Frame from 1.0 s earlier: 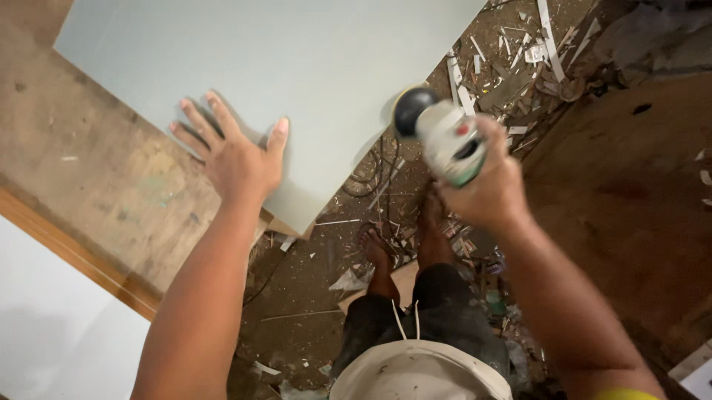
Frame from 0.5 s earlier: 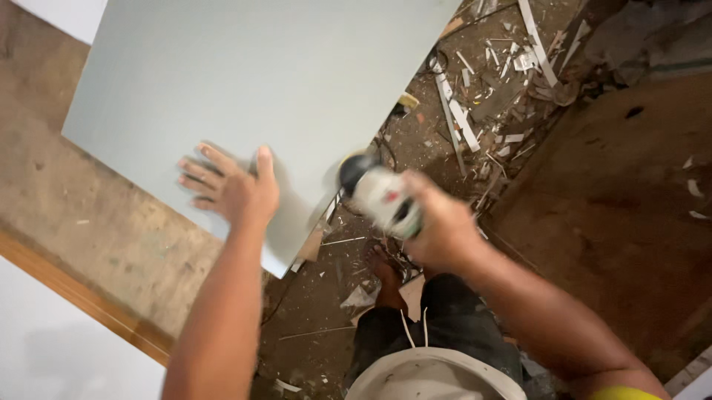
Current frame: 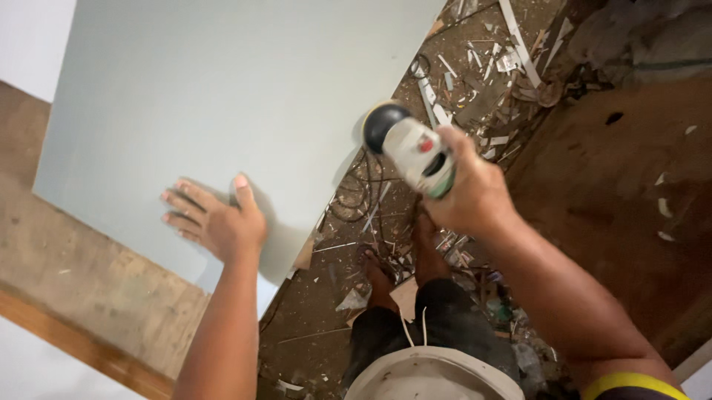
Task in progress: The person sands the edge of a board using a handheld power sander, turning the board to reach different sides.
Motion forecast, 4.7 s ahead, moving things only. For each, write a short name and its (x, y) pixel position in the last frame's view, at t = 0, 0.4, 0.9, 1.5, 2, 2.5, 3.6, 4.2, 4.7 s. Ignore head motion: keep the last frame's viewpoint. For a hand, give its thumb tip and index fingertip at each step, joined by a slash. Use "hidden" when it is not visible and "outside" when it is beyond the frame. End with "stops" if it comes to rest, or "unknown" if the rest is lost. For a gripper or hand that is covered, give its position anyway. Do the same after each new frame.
green and silver power sander: (423, 161) (509, 57) outside (468, 90) (369, 235) (506, 40) outside (496, 72) (382, 231)
grey-green laminated board: (234, 94) (243, 77) (244, 67) (242, 80) (248, 72) (247, 64) (236, 66) (239, 105) (224, 161)
left hand: (240, 180)/(179, 186) (240, 181)/(176, 189) (239, 181)/(176, 188) (239, 181)/(177, 187) (245, 182)/(180, 186) (241, 183)/(176, 190) (236, 182)/(173, 190) (241, 180)/(176, 187) (248, 187)/(187, 174)
right hand: (431, 199)/(437, 132) (491, 96)/(530, 14) (538, 0)/outside (459, 125)/(493, 50) (392, 252)/(371, 199) (497, 89)/(531, 5) (528, 16)/outside (479, 102)/(512, 35) (379, 259)/(392, 204)

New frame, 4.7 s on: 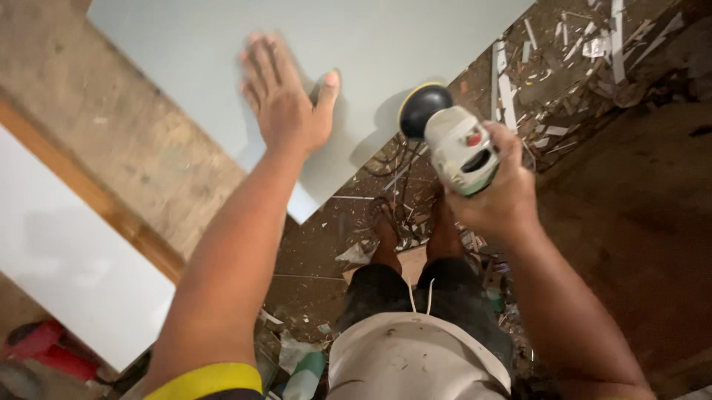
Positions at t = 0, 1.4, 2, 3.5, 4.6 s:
green and silver power sander: (465, 158) (385, 212) outside outside (182, 202)
grey-green laminated board: (311, 33) outside outside outside outside
left hand: (328, 72)/(266, 38) (350, 120)/(294, 32) (332, 113)/(267, 53) (522, 59)/outside (249, 226)/(246, 235)
right hand: (450, 188)/(489, 130) (387, 238)/(401, 185) (651, 28)/outside outside (331, 198)/(325, 139)

